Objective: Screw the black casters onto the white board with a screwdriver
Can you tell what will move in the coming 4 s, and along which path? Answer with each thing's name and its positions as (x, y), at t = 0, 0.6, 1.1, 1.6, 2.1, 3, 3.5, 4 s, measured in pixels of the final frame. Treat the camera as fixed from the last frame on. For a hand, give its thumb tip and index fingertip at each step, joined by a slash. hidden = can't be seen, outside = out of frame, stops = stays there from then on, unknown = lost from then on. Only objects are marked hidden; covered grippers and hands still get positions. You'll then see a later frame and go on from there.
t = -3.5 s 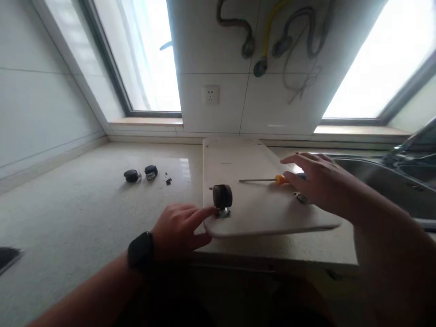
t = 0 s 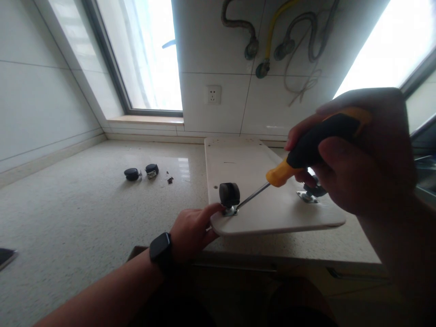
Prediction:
yellow and black screwdriver: (281, 174) (299, 177) (294, 178) (287, 172) (262, 164) (267, 168) (266, 172) (262, 168)
left hand: (224, 225)/(224, 208) (215, 224)/(221, 209) (218, 225)/(222, 211) (222, 225)/(223, 211) (221, 226)/(224, 209) (236, 205)/(239, 183) (234, 208)/(238, 186) (229, 204)/(236, 180)
right hand: (312, 141)/(337, 113) (332, 151)/(360, 122) (327, 153)/(350, 125) (304, 145)/(326, 119) (269, 147)/(265, 113) (280, 140)/(294, 110) (265, 135)/(283, 131) (266, 148)/(268, 119)

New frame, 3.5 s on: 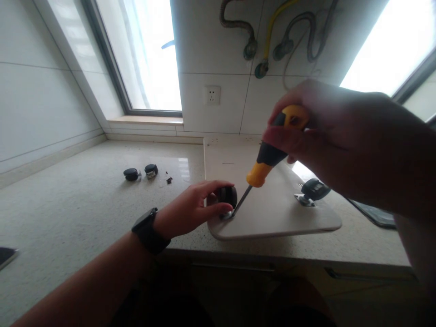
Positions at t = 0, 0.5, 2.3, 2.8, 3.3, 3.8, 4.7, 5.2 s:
yellow and black screwdriver: (259, 173) (255, 169) hidden (260, 167) (260, 167) (258, 166) (259, 166) (248, 165)
left hand: (230, 208)/(235, 187) (226, 204)/(233, 180) (216, 213)/(216, 185) (217, 202)/(217, 207) (220, 207)/(231, 236) (222, 207)/(232, 229) stops
right hand: (258, 137)/(276, 132) (259, 150)/(261, 121) unknown

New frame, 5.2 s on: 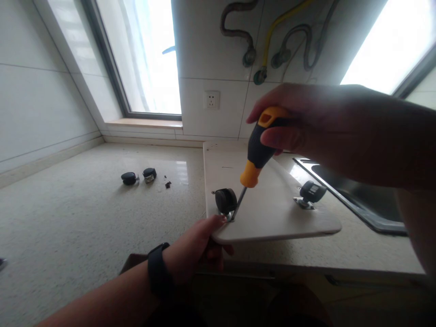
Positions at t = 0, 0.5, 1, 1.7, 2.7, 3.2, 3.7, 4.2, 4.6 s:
right hand: (247, 135)/(263, 132) (255, 136)/(237, 125) (270, 147)/(256, 137) (247, 144)/(282, 138) (268, 152)/(260, 137) (251, 153)/(246, 137) (225, 150)/(266, 146) (259, 150)/(251, 143) (241, 152)/(278, 146)

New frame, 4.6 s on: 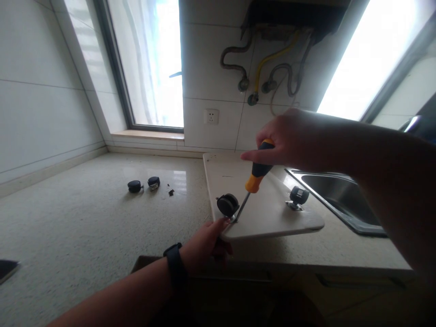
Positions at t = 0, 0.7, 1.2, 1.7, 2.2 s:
yellow and black screwdriver: (254, 183) (247, 187) (290, 165) hidden hidden
white board: (252, 197) (253, 199) (252, 196) (251, 177) (249, 175)
right hand: (241, 163)/(268, 159) (235, 174)/(249, 164) (279, 127)/(277, 122) (236, 221)/(215, 200) (229, 214)/(232, 205)

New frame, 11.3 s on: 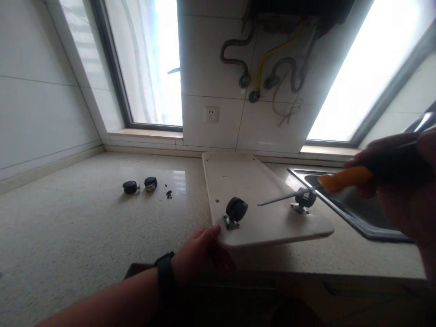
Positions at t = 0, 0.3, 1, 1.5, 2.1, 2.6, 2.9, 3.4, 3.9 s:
yellow and black screwdriver: hidden (274, 195) (264, 192) (270, 192) (267, 194) (268, 206) (264, 196) (257, 187) (241, 183)
left hand: (220, 222)/(232, 254) (221, 222)/(230, 252) (221, 223)/(228, 252) (222, 230)/(218, 226) (225, 237)/(228, 229) (226, 236)/(229, 230) (225, 236)/(229, 229) (232, 252)/(221, 221) (221, 238)/(226, 219)

